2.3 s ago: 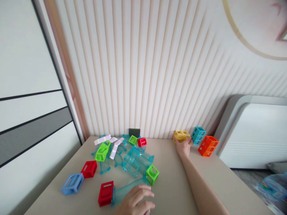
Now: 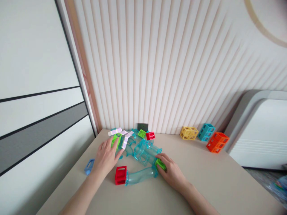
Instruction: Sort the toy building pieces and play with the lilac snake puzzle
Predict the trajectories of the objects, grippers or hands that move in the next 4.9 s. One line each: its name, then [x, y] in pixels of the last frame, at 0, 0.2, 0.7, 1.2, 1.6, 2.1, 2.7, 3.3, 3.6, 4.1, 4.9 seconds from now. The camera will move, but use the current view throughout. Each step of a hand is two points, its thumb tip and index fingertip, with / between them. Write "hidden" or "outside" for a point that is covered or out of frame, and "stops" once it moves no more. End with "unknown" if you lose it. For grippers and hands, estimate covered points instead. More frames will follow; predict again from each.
green cube block: [115, 143] [115, 143] [117, 142] [117, 143] [118, 144] [121, 149] [143, 168] [138, 163] [137, 161] [136, 164] [139, 168]
green cube block: [118, 138] [118, 138] [120, 137] [121, 139] [121, 138] [131, 141] [152, 160] [154, 168] [155, 166] [154, 163] [152, 173]
left hand: [122, 147]/[119, 139] [121, 149]/[119, 142] [116, 146]/[121, 141] [119, 145]/[122, 144] [119, 146]/[121, 146] [121, 151]/[123, 154] [142, 177]/[144, 180] [134, 167]/[140, 163] [137, 165]/[136, 156] [136, 163]/[133, 152] [141, 168]/[143, 159]
right hand: [159, 165]/[154, 157] [159, 165]/[154, 158] [159, 165]/[154, 158] [159, 165]/[155, 158] [159, 164]/[154, 158] [158, 167]/[154, 157] [157, 162]/[151, 154] [157, 174]/[158, 155] [156, 177]/[162, 159] [157, 171]/[155, 159] [153, 179]/[151, 160]

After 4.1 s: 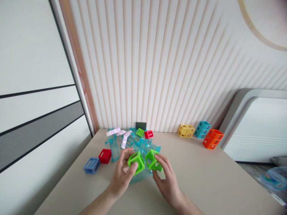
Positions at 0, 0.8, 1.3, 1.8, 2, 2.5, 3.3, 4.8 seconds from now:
green cube block: [136, 163] [139, 167] [141, 165] [138, 163] [137, 164] [131, 159] [130, 158] [135, 158]
green cube block: [153, 161] [151, 171] [154, 166] [151, 165] [150, 165] [143, 156] [143, 156] [145, 151]
green cube block: [161, 160] [161, 160] [161, 160] [161, 160] [161, 160] [160, 160] [164, 156] [147, 172]
left hand: [135, 161]/[132, 151] [141, 167]/[143, 158] [145, 173]/[141, 157] [142, 170]/[138, 156] [142, 174]/[139, 156] [139, 163]/[132, 154] [138, 163]/[131, 154] [137, 166]/[135, 156]
right hand: [156, 169]/[154, 157] [152, 177]/[150, 158] [154, 173]/[154, 155] [155, 174]/[157, 158] [153, 175]/[155, 159] [156, 161]/[157, 149] [169, 151]/[164, 146] [158, 181]/[151, 161]

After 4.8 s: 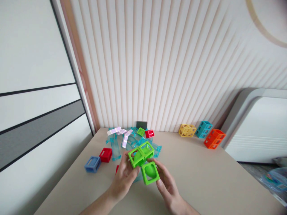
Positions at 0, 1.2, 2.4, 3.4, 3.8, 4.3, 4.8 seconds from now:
green cube block: [136, 158] [139, 161] [127, 151] [129, 152] [128, 151] [134, 157] [135, 157]
green cube block: [147, 150] [151, 155] [137, 144] [139, 145] [138, 144] [145, 152] [146, 154]
green cube block: [150, 173] [146, 177] [134, 162] [136, 164] [135, 163] [138, 172] [137, 171]
green cube block: [141, 132] [141, 132] [141, 132] [145, 125] [152, 126] [155, 168] [151, 169]
left hand: [138, 166]/[136, 155] [140, 171]/[140, 151] [132, 155]/[126, 147] [133, 156]/[128, 148] [132, 156]/[127, 146] [135, 162]/[127, 144] [141, 164]/[130, 144]
right hand: [159, 180]/[152, 160] [153, 184]/[150, 166] [141, 132]/[142, 129] [144, 128]/[147, 126] [151, 134]/[154, 129] [150, 175]/[154, 174] [149, 179]/[150, 172]

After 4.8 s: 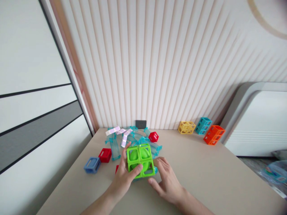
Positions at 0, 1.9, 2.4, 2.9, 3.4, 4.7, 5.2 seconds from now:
green cube block: [134, 156] [149, 190] [146, 193] [149, 179] [153, 178] [190, 134] [190, 134]
green cube block: [145, 153] [152, 169] [151, 171] [149, 167] [151, 170] hidden hidden
green cube block: [135, 171] [168, 199] [164, 203] [165, 178] [166, 171] [198, 136] [198, 136]
green cube block: [148, 168] [163, 171] [166, 177] [163, 167] [161, 164] hidden hidden
left hand: [140, 163]/[129, 143] [150, 195]/[149, 173] outside/[149, 169] [142, 178]/[149, 164] [150, 184]/[152, 167] [129, 173]/[134, 165] [117, 176]/[126, 163]
right hand: [148, 177]/[150, 170] [162, 207]/[164, 188] [160, 212]/[160, 211] [163, 188]/[165, 158] [152, 185]/[163, 162] [187, 137]/[197, 128] [158, 139]/[157, 132]

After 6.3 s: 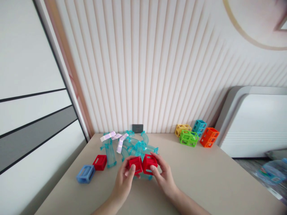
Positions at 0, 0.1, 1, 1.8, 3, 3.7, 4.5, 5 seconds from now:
red cube block: [135, 165] [137, 167] [140, 174] [136, 177] [133, 173] [138, 172] [134, 182] [133, 184]
red cube block: [150, 164] [150, 166] [152, 164] [149, 175] [145, 168] [150, 170] [146, 176] [145, 178]
red cube block: [100, 162] [100, 162] [100, 162] [100, 162] [100, 162] [101, 159] [103, 156] [101, 152]
blue cube block: [86, 174] [86, 174] [86, 174] [86, 174] [86, 174] [86, 174] [94, 170] [100, 168]
left hand: [134, 162]/[136, 158] [136, 167]/[137, 157] [137, 176]/[139, 168] [144, 180]/[141, 170] [140, 175]/[135, 165] [115, 164]/[117, 151] [102, 154]/[103, 148] [104, 151]/[99, 141]
right hand: [151, 164]/[150, 154] [150, 166]/[148, 156] [158, 158]/[152, 152] [143, 179]/[143, 166] [179, 140]/[181, 133] [145, 175]/[150, 160] [141, 187]/[144, 166] [140, 188]/[143, 167]

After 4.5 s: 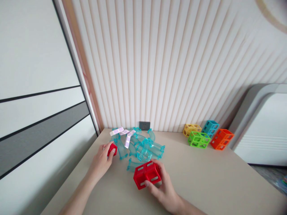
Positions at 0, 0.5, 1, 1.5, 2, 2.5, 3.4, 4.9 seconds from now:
red cube block: [141, 177] [140, 178] [141, 177] [161, 153] [156, 160] [151, 165] stops
red cube block: [154, 172] [153, 173] [154, 172] [173, 153] [167, 156] [165, 163] [164, 162] [160, 157]
red cube block: [112, 150] [111, 146] [113, 144] [143, 152] [145, 164] [138, 166] [139, 166] [141, 170]
blue cube block: [105, 162] [110, 161] [114, 157] stops
left hand: [112, 148]/[112, 143] [113, 146]/[109, 135] [115, 147]/[110, 136] [144, 157]/[140, 146] [152, 175]/[145, 152] [147, 174]/[142, 155] [146, 170]/[144, 155] [147, 166]/[145, 152]
right hand: [148, 182]/[151, 162] [148, 182]/[151, 163] [148, 182]/[151, 162] [170, 151]/[172, 144] [164, 158]/[166, 147] [161, 172]/[166, 151] [160, 170]/[161, 149] [158, 166]/[165, 144]

